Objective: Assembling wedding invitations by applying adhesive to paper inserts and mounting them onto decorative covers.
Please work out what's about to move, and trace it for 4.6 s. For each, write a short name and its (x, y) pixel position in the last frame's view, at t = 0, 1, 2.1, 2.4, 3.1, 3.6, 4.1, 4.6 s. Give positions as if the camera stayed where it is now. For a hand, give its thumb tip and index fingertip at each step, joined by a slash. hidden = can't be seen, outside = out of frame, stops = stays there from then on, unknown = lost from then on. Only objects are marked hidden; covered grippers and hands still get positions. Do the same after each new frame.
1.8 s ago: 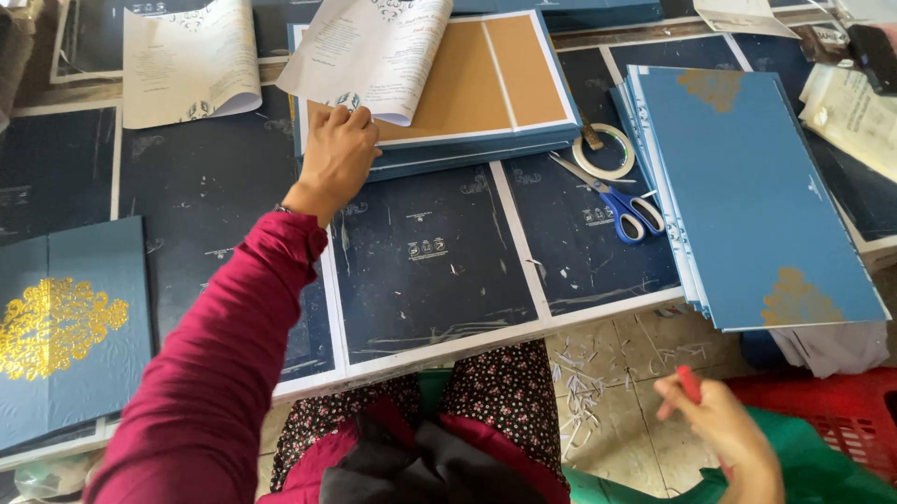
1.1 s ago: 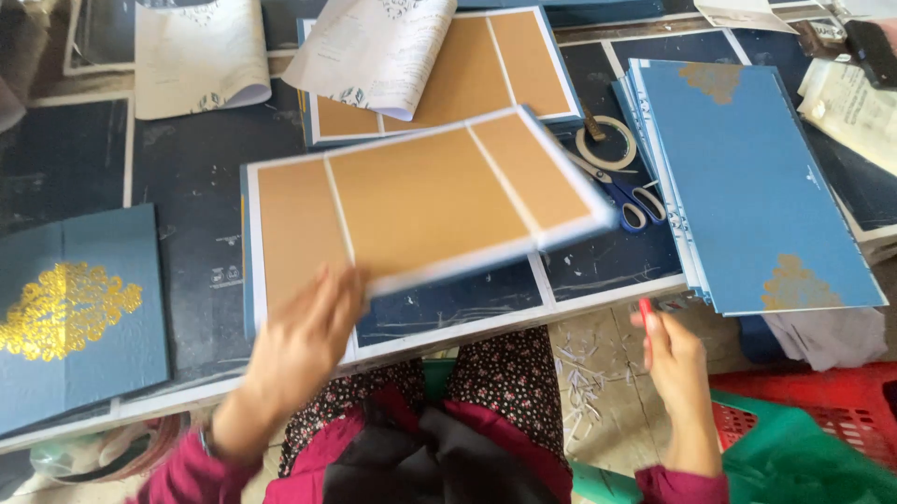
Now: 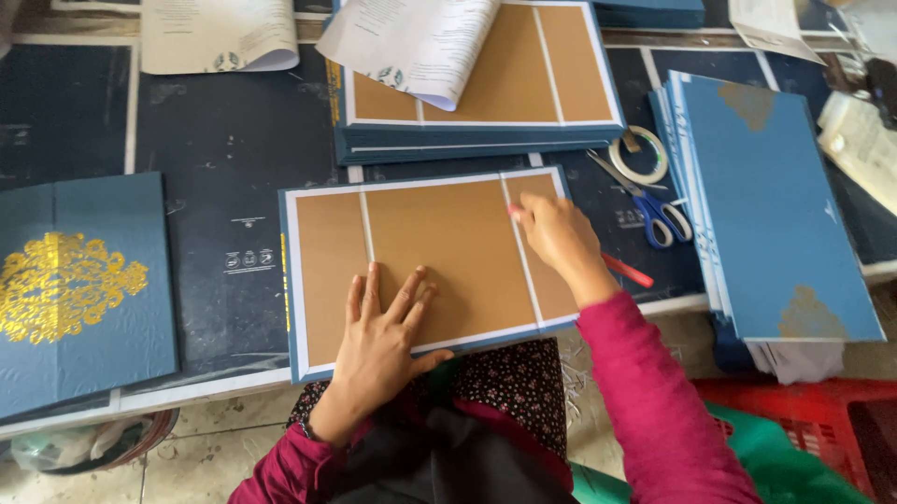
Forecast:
red pen-like tool: (596, 253) (561, 376) (456, 217) (455, 224) (577, 305) (568, 276) (505, 298) hidden
blue cover with brown inner panels: (432, 269) (441, 258) (440, 261) (440, 259) (453, 261) stops
white printed invitation insert: (412, 42) (412, 42) (412, 42) (412, 42) (409, 19) (520, 37) (600, 157) (583, 319)
left hand: (448, 361)/(434, 286) (388, 367)/(380, 293) (388, 364)/(379, 309) (383, 350)/(376, 303) (454, 101)/(462, 42) (402, 73)/outside (476, 300)/(499, 229) (453, 276)/(450, 260)
right hand: (518, 213)/(526, 224) (463, 347)/(470, 343) (372, 185)/(376, 178) (365, 191)/(377, 197) (578, 259)/(577, 267) (552, 237)/(552, 235) (489, 270)/(494, 263) (586, 233)/(588, 227)

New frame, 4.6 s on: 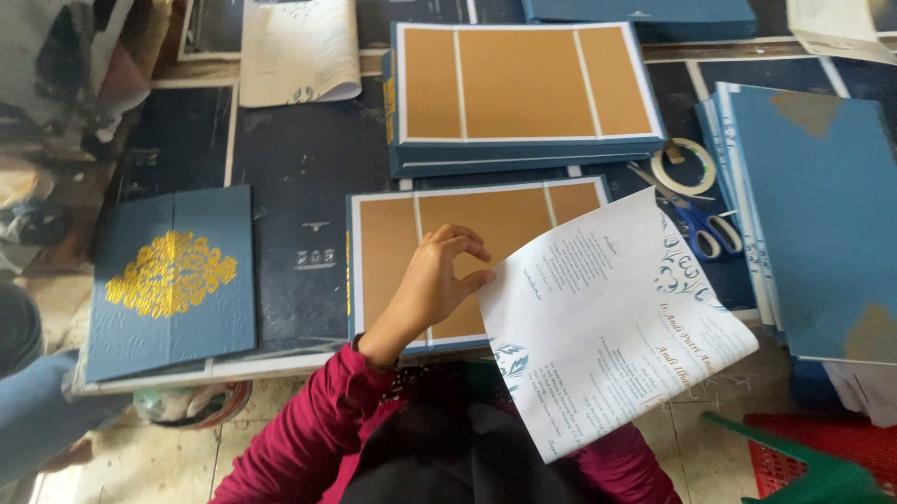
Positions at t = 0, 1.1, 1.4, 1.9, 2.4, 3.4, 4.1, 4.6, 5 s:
red pen-like tool: hidden (703, 341) (700, 329) (688, 321) (687, 319) (675, 327) (665, 322) (669, 310) (671, 312)
white printed invitation insert: (614, 322) (514, 251) (513, 255) (478, 261) (477, 261) (496, 259) (487, 268) (496, 264) (488, 268)
left hand: (489, 277)/(487, 262) (353, 336)/(351, 340) (353, 337)/(349, 338) (348, 341)/(339, 343) (343, 347)/(337, 350) (574, 294)/(573, 231) (621, 248)/(609, 187) (422, 263)/(397, 204) (383, 278)/(360, 218)
right hand: (622, 240)/(623, 235) (675, 308)/(686, 306) (668, 311)/(679, 309) (644, 313)/(655, 311) (643, 316)/(654, 319) (642, 319)/(644, 298) (641, 322)/(648, 307) (656, 319)/(659, 318) (658, 326)/(655, 320)

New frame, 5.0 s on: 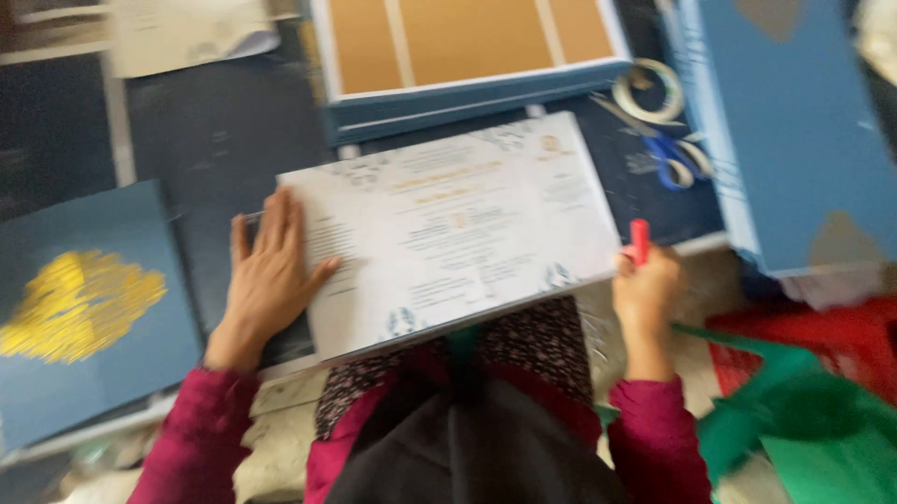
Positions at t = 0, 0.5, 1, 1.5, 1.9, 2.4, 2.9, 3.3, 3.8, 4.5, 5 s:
red pen-like tool: (641, 245) (650, 243) (641, 217) (693, 226) (615, 336) (542, 234) (554, 272) (560, 287) (530, 224) (541, 293) (513, 305)
left hand: (337, 260)/(297, 197) (360, 355)/(347, 311) (359, 352)/(348, 314) (371, 367)/(347, 314) (507, 268)/(492, 216) (544, 290)/(515, 219) (546, 288)/(512, 220) (483, 291)/(466, 242) (398, 290)/(350, 228) (307, 309)/(297, 279) (326, 353)/(315, 330)
right hand: (629, 261)/(626, 255) (623, 244)/(623, 233) (614, 233)/(620, 239) (646, 212)/(652, 215) (599, 295)/(606, 259) (539, 242)/(534, 217) (560, 289)/(547, 264) (564, 309)/(562, 279) (505, 138)/(498, 118) (532, 247)/(522, 223) (492, 258)/(490, 233)

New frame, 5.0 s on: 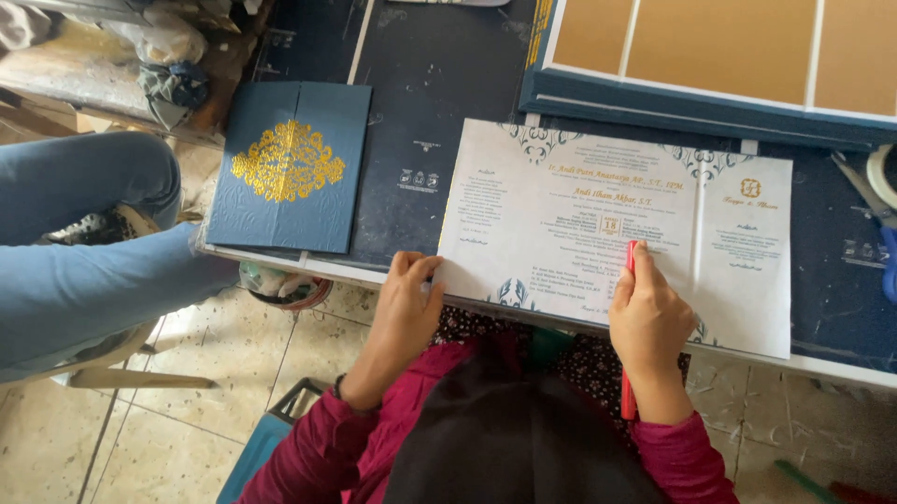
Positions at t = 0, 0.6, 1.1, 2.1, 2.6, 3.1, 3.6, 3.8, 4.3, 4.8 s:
red pen-like tool: (629, 329) (630, 330) (628, 328) (629, 327) (559, 377) (545, 255) (528, 385) (526, 362) (540, 260) (732, 279)
left hand: (440, 284)/(438, 261) (473, 143)/(479, 125) (478, 137)/(476, 124) (511, 215)/(498, 218) (464, 239)/(456, 243) (464, 239)/(455, 244) (465, 241)/(456, 245) (465, 240)/(455, 245) (464, 242)/(456, 246) (457, 242)/(449, 246)
right hand: (629, 273)/(639, 249) (630, 273)/(639, 249) (629, 272)/(638, 249) (630, 271)/(639, 252) (557, 312)/(562, 291) (535, 183)/(539, 168) (525, 330)/(531, 301) (528, 304)/(533, 278) (531, 196)/(540, 177) (755, 215)/(761, 190)

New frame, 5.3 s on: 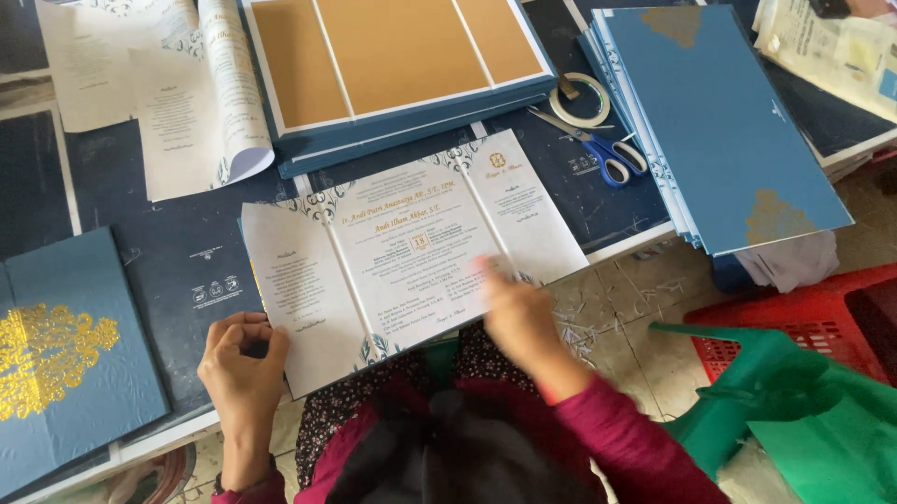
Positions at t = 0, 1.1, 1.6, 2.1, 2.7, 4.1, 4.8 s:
red pen-like tool: (488, 272) (601, 249) (541, 160) (535, 188) (507, 243) (410, 217) (392, 209)
left hand: (275, 333)/(275, 340) (237, 331)/(242, 327) (233, 331)/(238, 328) (246, 330)/(247, 328) (261, 328)/(254, 329) stops
right hand: (509, 296)/(477, 257) (556, 243)/(539, 230) (494, 147)/(482, 140) (482, 185)/(464, 176) (457, 256)/(439, 245) (358, 225)/(350, 234) (340, 210)/(325, 211)

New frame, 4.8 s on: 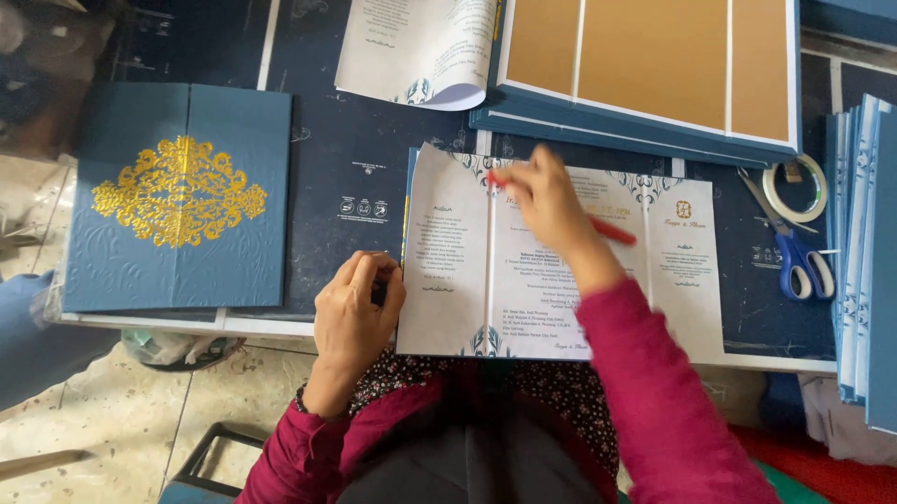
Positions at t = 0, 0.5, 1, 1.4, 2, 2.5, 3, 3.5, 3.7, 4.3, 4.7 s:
red pen-like tool: (563, 210) (542, 302) (500, 344) (494, 215) (427, 150) (592, 255) (651, 249) (390, 251) (391, 317) (674, 430) (524, 344)
white printed invitation insert: (561, 260) (559, 259) (560, 265) (561, 264) (575, 270) (572, 271) (573, 265) (572, 267) (583, 278) (589, 286) (605, 288)
left hand: (396, 271)/(391, 273) (390, 270)/(390, 269) (377, 272)/(381, 258) (375, 274)/(378, 259) (402, 279)/(418, 260) (416, 284)/(421, 258) (421, 348)/(408, 282) (418, 351)/(381, 270) (407, 382)/(395, 249) (466, 271)/(434, 211) (465, 273)/(437, 208)
right hand: (510, 184)/(496, 179) (470, 297)/(456, 289) (426, 343)/(393, 334) (426, 194)/(403, 179) (438, 171)/(422, 151) (591, 174)/(585, 173) (670, 187)/(667, 182) (414, 270)/(387, 248) (411, 347)/(390, 323) (668, 386)/(677, 354) (528, 377)/(523, 335)

